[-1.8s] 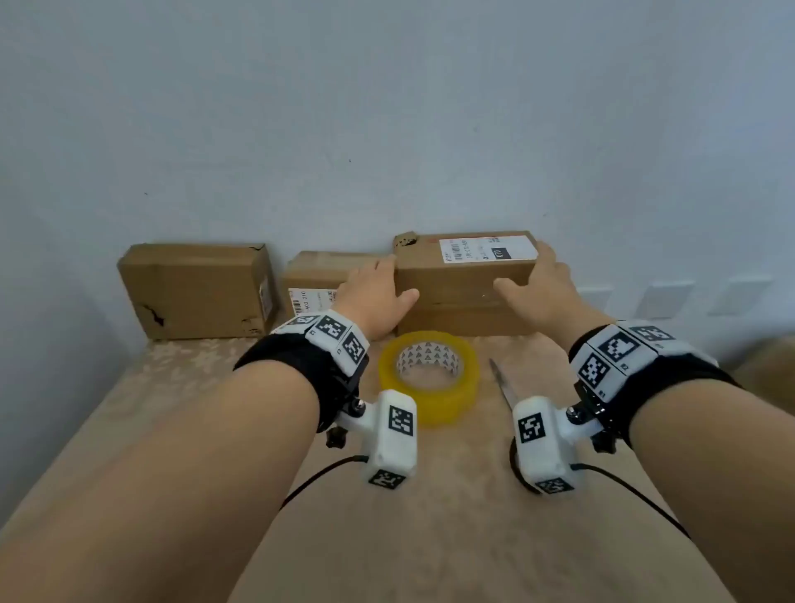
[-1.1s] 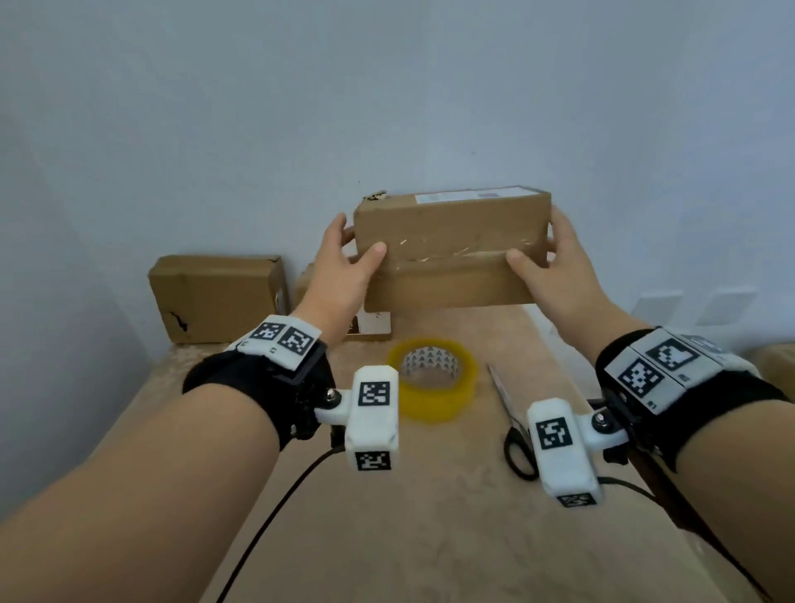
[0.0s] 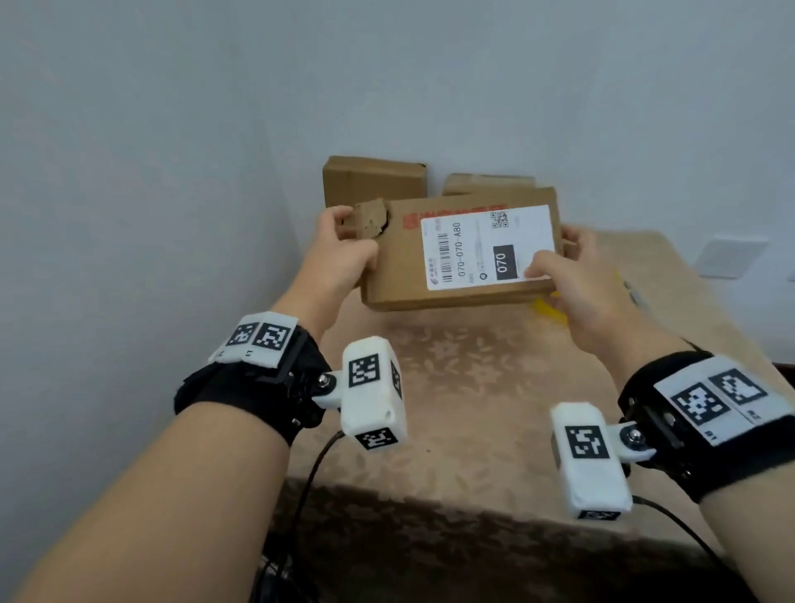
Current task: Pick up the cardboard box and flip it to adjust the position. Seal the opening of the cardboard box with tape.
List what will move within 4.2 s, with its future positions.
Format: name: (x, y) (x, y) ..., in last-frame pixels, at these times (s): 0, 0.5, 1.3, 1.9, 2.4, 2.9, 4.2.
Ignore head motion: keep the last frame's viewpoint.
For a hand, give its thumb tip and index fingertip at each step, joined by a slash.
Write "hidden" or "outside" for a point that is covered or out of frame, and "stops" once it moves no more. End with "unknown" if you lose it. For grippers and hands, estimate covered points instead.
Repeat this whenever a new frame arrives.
cardboard box with shipping label and red print: (460, 247) (464, 248) (464, 291) (475, 290) (471, 279) (462, 282) (437, 262)
yellow tape roll: (548, 310) (548, 310) (548, 310) (548, 310) (548, 310) (548, 310) (611, 279)
left hand: (366, 257)/(364, 213) (379, 223)/(380, 250) (422, 250)/(437, 240) (444, 238)/(455, 254) (488, 279)/(485, 254) (499, 280)/(494, 249) (541, 234)/(537, 211)
right hand: (525, 269)/(538, 231) (520, 227)/(550, 207) (478, 248)/(487, 241) (478, 272)/(489, 247) (502, 297)/(502, 265) (513, 265)/(505, 261) (625, 250)/(599, 247)

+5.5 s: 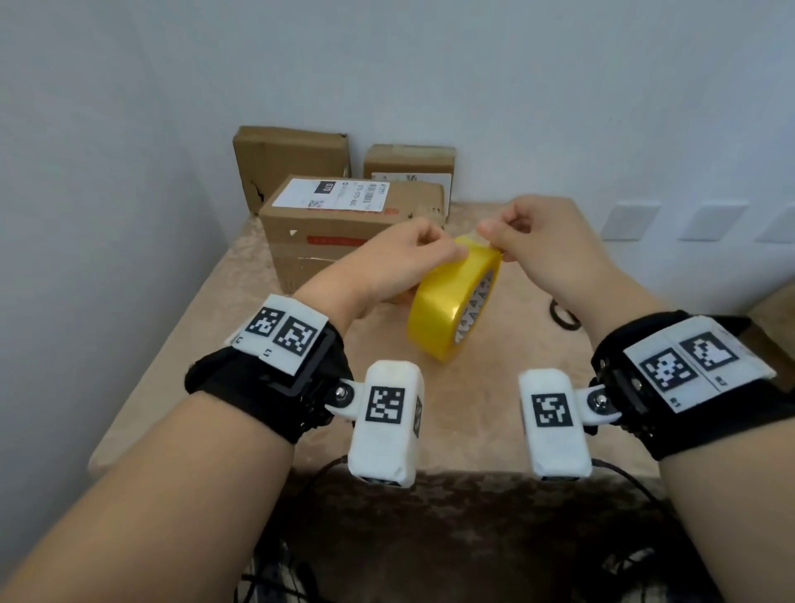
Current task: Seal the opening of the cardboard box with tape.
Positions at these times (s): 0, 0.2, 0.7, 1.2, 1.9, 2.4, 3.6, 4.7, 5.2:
cardboard box with shipping label and red print: (348, 236) (348, 236) (348, 236) (348, 236) (348, 236) (348, 236) (358, 233) (359, 258) (352, 255)
yellow tape roll: (455, 300) (452, 312) (452, 306) (462, 303) (494, 288) (510, 283) (514, 283) (513, 308) (512, 272)
left hand: (469, 245)/(456, 254) (479, 256)/(479, 248) (458, 241)/(451, 248) (446, 220)/(438, 228) (443, 203)/(443, 217) (466, 208)/(456, 218) (414, 234)/(398, 199) (366, 209)/(378, 188) (431, 169)/(418, 225)
right hand: (478, 221)/(486, 233) (448, 239)/(460, 243) (456, 201)/(455, 193) (440, 235)/(433, 232) (461, 202)/(463, 228) (470, 211)/(463, 213) (483, 199)/(482, 227) (476, 229)/(480, 250) (452, 199)/(464, 226)

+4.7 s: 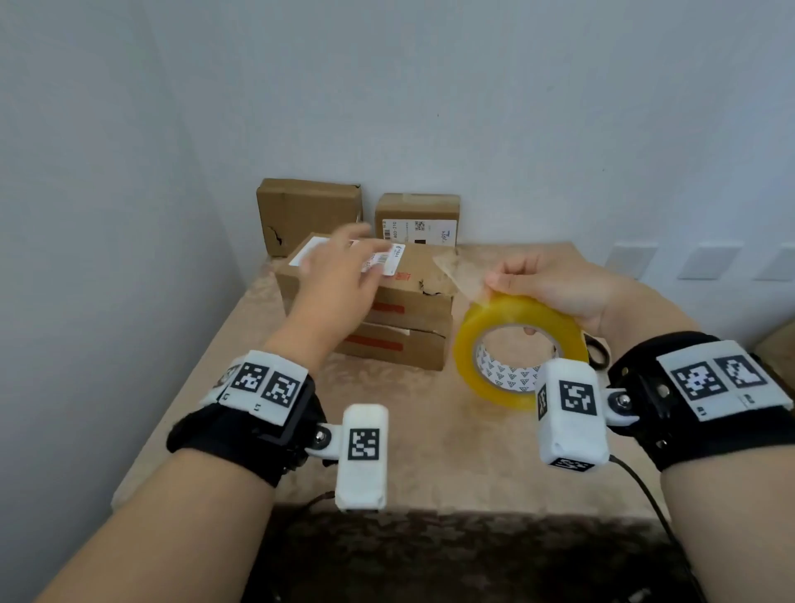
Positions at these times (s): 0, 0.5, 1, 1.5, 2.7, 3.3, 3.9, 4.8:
cardboard box with shipping label and red print: (373, 302) (366, 299) (366, 299) (366, 299) (366, 299) (361, 294) (361, 298) (384, 283)
yellow tape roll: (518, 351) (516, 317) (506, 307) (507, 319) (507, 317) (504, 318) (501, 322) (504, 351)
left hand: (380, 259)/(391, 239) (440, 225)/(428, 273) (413, 230)/(400, 254) (372, 235)/(368, 261) (368, 246)/(366, 268) (442, 309)/(438, 269) (429, 289)/(425, 264) (430, 266)/(430, 245)
right hand: (481, 277)/(485, 297) (458, 250)/(470, 274) (468, 239)/(488, 265) (471, 257)/(488, 277) (461, 259)/(491, 265) (457, 266)/(489, 279) (460, 269)/(499, 275) (460, 288)/(469, 296)

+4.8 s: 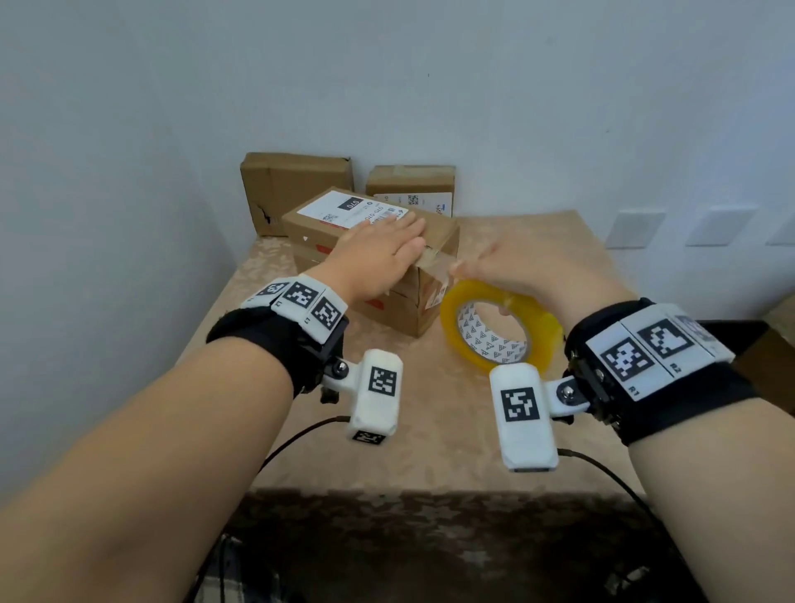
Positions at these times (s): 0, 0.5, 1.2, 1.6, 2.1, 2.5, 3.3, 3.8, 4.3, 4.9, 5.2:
cardboard box with shipping label and red print: (373, 259) (372, 256) (377, 256) (375, 254) (423, 253) (425, 242) (435, 240) (431, 234) (426, 245) (453, 246) (437, 253)
yellow tape roll: (499, 327) (479, 316) (499, 336) (501, 334) (490, 357) (470, 342) (440, 328) (446, 327) (372, 327) (350, 303) (329, 317)
left hand: (420, 239)/(422, 217) (436, 258)/(422, 214) (426, 260)/(423, 222) (439, 259)/(426, 225) (442, 265)/(456, 235) (427, 265)/(430, 226) (424, 264)/(434, 234) (441, 260)/(402, 224) (406, 271)/(389, 238) (400, 277)/(412, 248) (395, 286)/(363, 233)
right hand: (452, 261)/(462, 269) (446, 257)/(444, 267) (460, 275)/(462, 276) (445, 279)/(456, 288) (430, 288)/(437, 302) (442, 269)/(448, 282) (441, 254)/(448, 272) (436, 260)/(443, 227) (421, 274)/(429, 238) (424, 260)/(458, 245) (400, 278)/(393, 210)

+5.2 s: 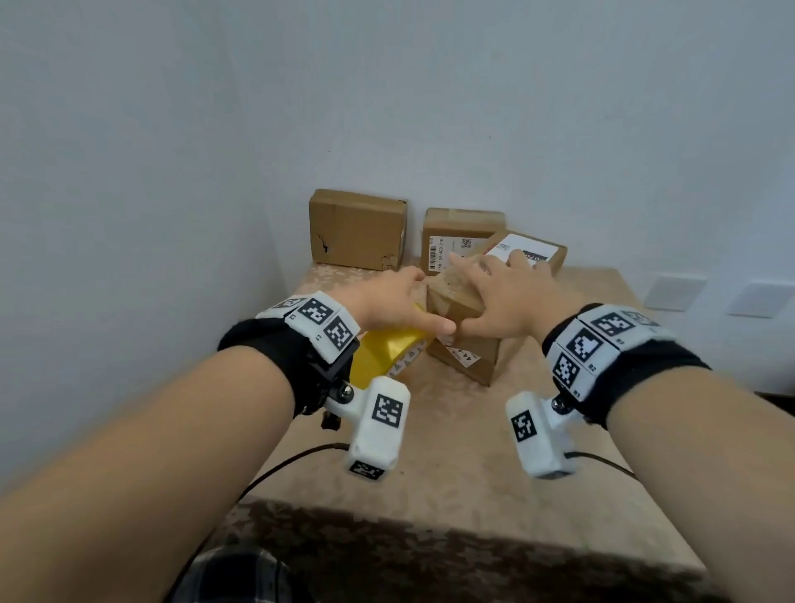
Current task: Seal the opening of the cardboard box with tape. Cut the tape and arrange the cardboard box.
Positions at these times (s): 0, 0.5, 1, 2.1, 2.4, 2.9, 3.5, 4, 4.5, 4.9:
cardboard box with shipping label and red print: (492, 302) (524, 306) (529, 312) (531, 311) (532, 311) (526, 310) (515, 304) stops
yellow tape roll: (388, 352) (402, 338) (404, 334) (389, 346) (392, 343) (402, 344) (396, 338) (413, 350) (408, 346) (405, 338)
black-handled scissors: hidden hidden hidden hidden hidden hidden (625, 383) (556, 282) (562, 366) (494, 357)
left hand: (456, 331)/(424, 277) (433, 318)/(443, 286) (436, 335)/(425, 288) (428, 327)/(424, 298) (430, 319)/(424, 292) (429, 315)/(428, 289) (440, 299)/(427, 297) (437, 296)/(429, 294) (428, 297)/(428, 312) (431, 294)/(423, 310)
right hand: (456, 322)/(453, 258) (451, 301)/(456, 257) (449, 291)/(465, 281) (451, 290)/(469, 256) (460, 289)/(468, 256) (537, 282)/(530, 273) (623, 383)/(625, 371) (536, 312)/(535, 273) (502, 338)/(547, 376) (456, 338)/(485, 372)

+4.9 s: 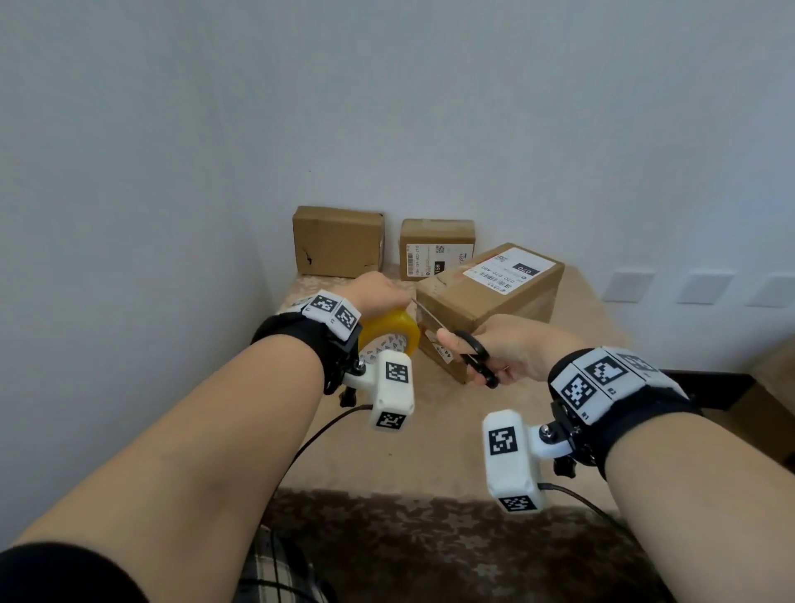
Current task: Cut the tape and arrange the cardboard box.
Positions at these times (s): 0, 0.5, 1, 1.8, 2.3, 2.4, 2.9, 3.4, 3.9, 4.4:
yellow tape roll: (388, 337) (390, 337) (381, 331) (386, 337) (391, 347) (382, 348) (366, 357) (393, 349) (392, 358) (391, 352)
black-handled scissors: (460, 343) (458, 341) (456, 339) (460, 341) (454, 331) (460, 338) (486, 342) (505, 342) (510, 358) (512, 378)
left hand: (408, 297)/(403, 312) (413, 301)/(400, 302) (407, 305)/(391, 298) (404, 302)/(391, 298) (412, 307)/(413, 313) (402, 302)/(402, 308) (397, 310)/(396, 314) (433, 322)/(428, 323) (427, 333)/(426, 334) (428, 323)/(426, 326)
right hand: (431, 333)/(458, 362) (437, 340)/(459, 364) (435, 342)/(456, 362) (438, 337)/(455, 363) (436, 315)/(449, 354) (436, 328)/(461, 361) (462, 355)/(485, 367) (489, 358)/(494, 377) (496, 397)/(500, 402) (508, 407)/(512, 372)

